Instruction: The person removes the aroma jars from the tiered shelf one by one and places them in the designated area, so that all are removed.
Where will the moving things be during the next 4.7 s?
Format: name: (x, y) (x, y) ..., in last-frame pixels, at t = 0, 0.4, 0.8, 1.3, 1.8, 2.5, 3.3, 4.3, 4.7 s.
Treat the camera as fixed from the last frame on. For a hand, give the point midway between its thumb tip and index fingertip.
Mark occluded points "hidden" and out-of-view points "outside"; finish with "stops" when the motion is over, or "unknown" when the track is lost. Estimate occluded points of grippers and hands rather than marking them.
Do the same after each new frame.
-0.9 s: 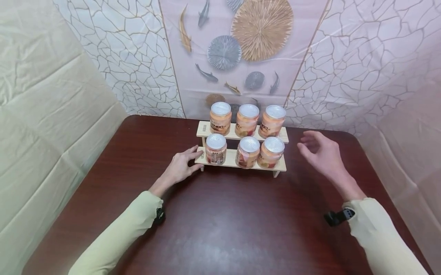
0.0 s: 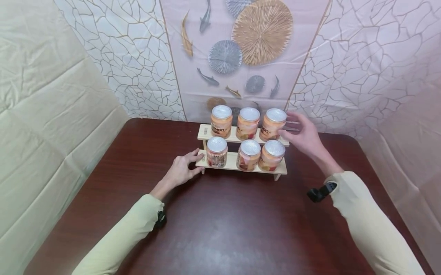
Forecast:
orange aroma jar with white lid: (274, 125) (273, 124) (274, 124) (274, 124) (277, 123) (297, 121) (313, 135) (306, 151) (302, 152)
right hand: (285, 122) (282, 121) (279, 121) (278, 121) (283, 119) (301, 117) (322, 132) (315, 149) (311, 150)

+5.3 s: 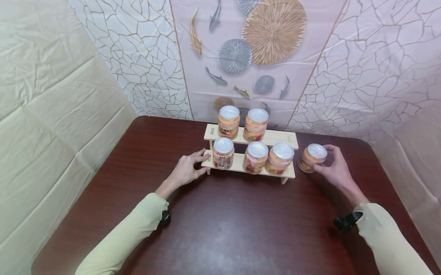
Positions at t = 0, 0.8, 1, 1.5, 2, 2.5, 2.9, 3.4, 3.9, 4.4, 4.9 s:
right hand: (321, 156) (323, 146) (322, 139) (300, 128) (284, 124) (271, 123) (264, 122) (260, 122) (260, 122) (260, 122) (267, 117)

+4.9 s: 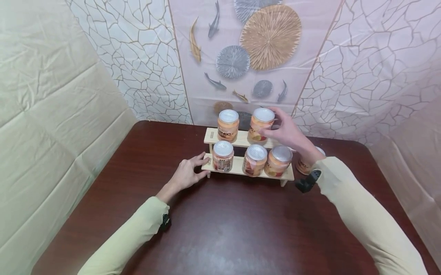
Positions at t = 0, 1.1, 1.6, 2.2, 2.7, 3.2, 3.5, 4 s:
orange aroma jar with white lid: (260, 125) (292, 123) (308, 129) (326, 134) (337, 139) (344, 143) (343, 147) (341, 153)
right hand: (265, 121) (295, 119) (312, 125) (332, 130) (344, 133) (351, 140) (353, 143) (352, 148)

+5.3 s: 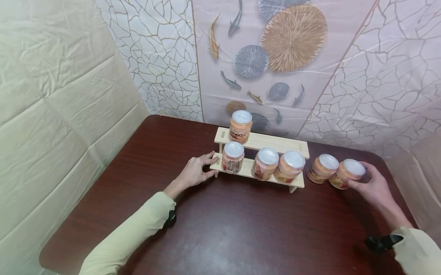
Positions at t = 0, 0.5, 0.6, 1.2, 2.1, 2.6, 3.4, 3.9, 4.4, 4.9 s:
orange aroma jar with white lid: (240, 127) (240, 127) (240, 127) (240, 127) (240, 127) (240, 127) (241, 126) (240, 127) (242, 124) (251, 122)
right hand: (355, 169) (354, 170) (353, 170) (359, 164) (276, 125) (255, 123) (246, 122) (246, 122) (248, 120) (257, 116)

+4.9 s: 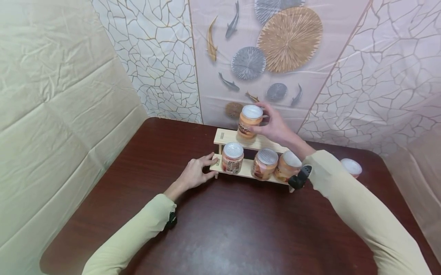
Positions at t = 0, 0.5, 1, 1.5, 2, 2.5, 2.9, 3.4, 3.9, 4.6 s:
orange aroma jar with white lid: (249, 122) (266, 120) (290, 120) (318, 123) (347, 125) (375, 130) (384, 141) (387, 155) (384, 164) (373, 173)
right hand: (255, 117) (272, 115) (297, 115) (325, 117) (352, 120) (381, 124) (390, 136) (390, 150) (393, 160) (380, 170)

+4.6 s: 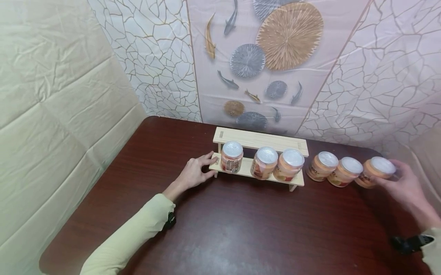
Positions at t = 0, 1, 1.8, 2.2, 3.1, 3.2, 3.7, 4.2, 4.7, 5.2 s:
orange aroma jar with white lid: (289, 166) (289, 166) (289, 166) (289, 166) (289, 166) (289, 166) (289, 165) (289, 165) (295, 166) (309, 168)
right hand: (382, 169) (378, 173) (388, 165) (351, 159) (298, 166) (296, 165) (295, 163) (296, 164) (302, 164) (317, 166)

